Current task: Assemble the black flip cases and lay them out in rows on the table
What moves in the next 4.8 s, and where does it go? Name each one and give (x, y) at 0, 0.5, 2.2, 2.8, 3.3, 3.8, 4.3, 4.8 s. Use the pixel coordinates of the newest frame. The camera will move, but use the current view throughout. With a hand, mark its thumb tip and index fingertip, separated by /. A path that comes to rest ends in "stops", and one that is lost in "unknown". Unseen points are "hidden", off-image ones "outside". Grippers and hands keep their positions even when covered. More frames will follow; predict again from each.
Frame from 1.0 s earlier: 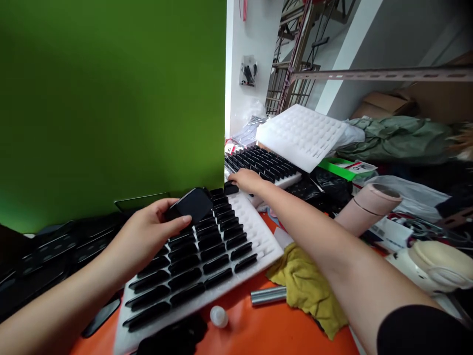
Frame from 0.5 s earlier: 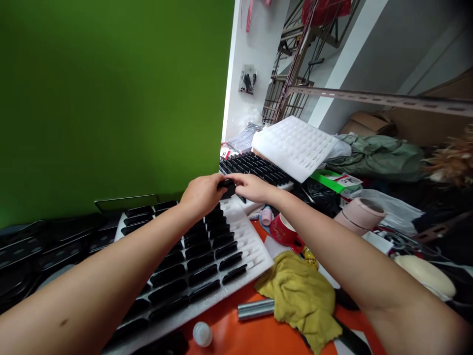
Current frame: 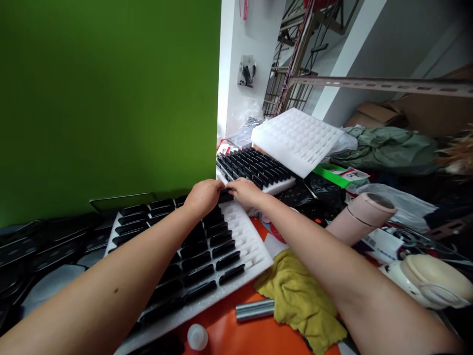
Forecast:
black flip case: hidden hidden hidden (228, 193) (230, 207) (230, 216) stops
left hand: (224, 192)/(223, 189) (190, 207)/(201, 196) unknown
right hand: (229, 192)/(224, 189) (240, 206)/(233, 199) (228, 202)/(229, 201) (237, 192)/(236, 195) (233, 208)/(230, 208) unknown

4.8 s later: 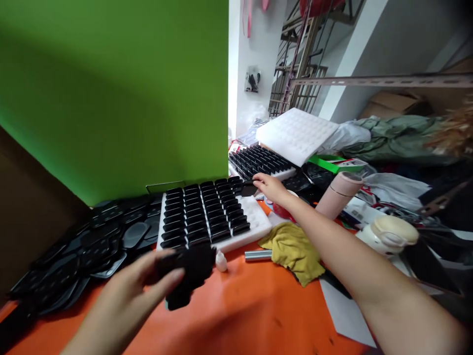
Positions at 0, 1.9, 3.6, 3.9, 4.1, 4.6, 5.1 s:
black flip case: (249, 188) (237, 206) hidden hidden hidden hidden hidden
black flip case: (188, 266) (239, 212) hidden hidden hidden hidden hidden
black flip case: hidden hidden (30, 308) (26, 327) outside outside outside
right hand: (256, 182)/(251, 181) (201, 327)/(188, 316) (260, 309)/(254, 286) outside/(241, 337) outside outside outside

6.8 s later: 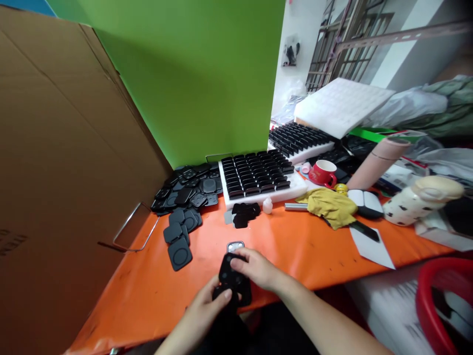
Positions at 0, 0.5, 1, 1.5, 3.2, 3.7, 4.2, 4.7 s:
black flip case: (231, 284) (250, 282) (265, 273) (271, 260) stops
black flip case: (177, 247) (177, 247) (169, 260) (246, 301) (212, 271) stops
black flip case: (178, 219) (178, 219) (178, 219) (178, 219) hidden (240, 301) (262, 269) (295, 259)
left hand: (231, 290)/(235, 282) (217, 268)/(214, 255) (177, 272)/(175, 255) (247, 304)/(251, 289) unknown
right hand: (234, 262)/(231, 261) (251, 253)/(251, 260) (257, 245)/(251, 241) (245, 255)/(245, 269) (263, 252)/(260, 257) (239, 259)/(237, 265) (270, 238)/(265, 241) (295, 228)/(293, 225)

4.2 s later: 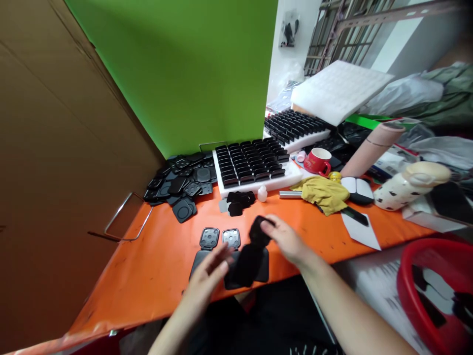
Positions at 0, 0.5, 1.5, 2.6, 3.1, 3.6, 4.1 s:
black flip case: (253, 251) (287, 243) (285, 240) stops
black flip case: (183, 208) (186, 205) (250, 285) (264, 282) (265, 296) (268, 294) (262, 301)
thin silver metal tool: hidden hidden hidden (270, 275) (288, 262) (288, 275) (286, 278)
left hand: (223, 257)/(224, 244) (188, 205)/(181, 200) (248, 278)/(254, 269) (265, 310)/(262, 274) (264, 312)/(260, 280) (261, 286)/(260, 274) (249, 276)/(253, 277)
right hand: (262, 223)/(257, 226) (287, 214)/(286, 211) (252, 246)/(247, 252) (278, 281)/(270, 290) (276, 267)/(275, 264) (276, 275)/(288, 293) (272, 278)/(286, 299)

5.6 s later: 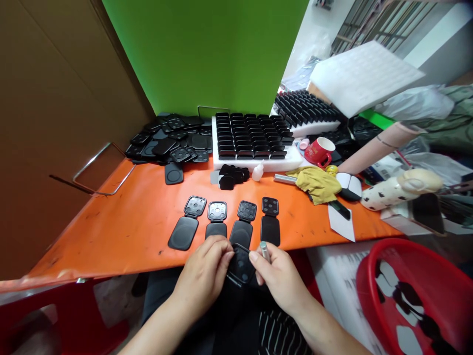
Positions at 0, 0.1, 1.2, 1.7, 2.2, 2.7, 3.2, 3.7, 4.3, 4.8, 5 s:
black flip case: (237, 276) (238, 276) (235, 277) (235, 286) (233, 280) (228, 260) (231, 260) (229, 259) (232, 261) (231, 267) (234, 273)
thin silver metal tool: (265, 251) (265, 251) (266, 248) (267, 252) (265, 253) (236, 255) (237, 260) hidden hidden hidden hidden
left hand: (228, 255)/(232, 255) (228, 260)/(232, 254) (201, 258)/(196, 269) (213, 273)/(224, 265) (188, 264)/(190, 249) (229, 270)/(233, 250) (226, 278)/(230, 247) (227, 277)/(227, 243) (230, 283)/(232, 247) (221, 294)/(234, 253) (211, 308)/(236, 266)
right hand: (252, 251)/(260, 269) (253, 250)/(261, 269) (254, 248)/(262, 266) (253, 247)/(259, 259) (251, 245)/(255, 257) (241, 253)/(237, 262) (231, 266)/(236, 267) (231, 268)/(231, 271) (229, 275)/(231, 281) (242, 259)/(236, 271) (238, 272)/(238, 287)

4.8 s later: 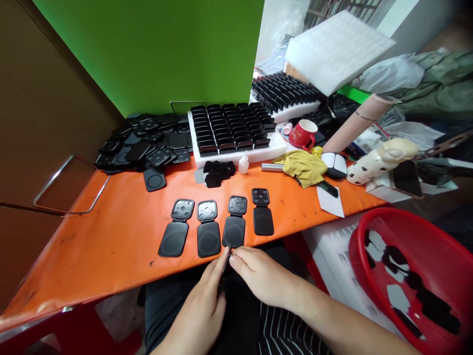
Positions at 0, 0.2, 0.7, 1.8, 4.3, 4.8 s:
black flip case: (177, 229) (177, 229) (177, 229) (177, 229) (179, 229) (208, 241)
black flip case: (225, 266) (230, 271) (216, 268) (226, 282) (147, 234) (147, 234)
thin silver metal tool: hidden hidden (243, 283) (257, 308) (222, 285) (213, 240)
left hand: (219, 293)/(227, 251) (211, 309)/(230, 263) (222, 273)/(226, 256) (210, 295)/(230, 270) (183, 232)/(169, 211) (203, 261)/(207, 232)
right hand: (233, 257)/(230, 270) (232, 270)/(234, 285) (233, 260)/(230, 281) (232, 269)/(234, 282) (218, 275)/(210, 291) (213, 241)/(209, 250)

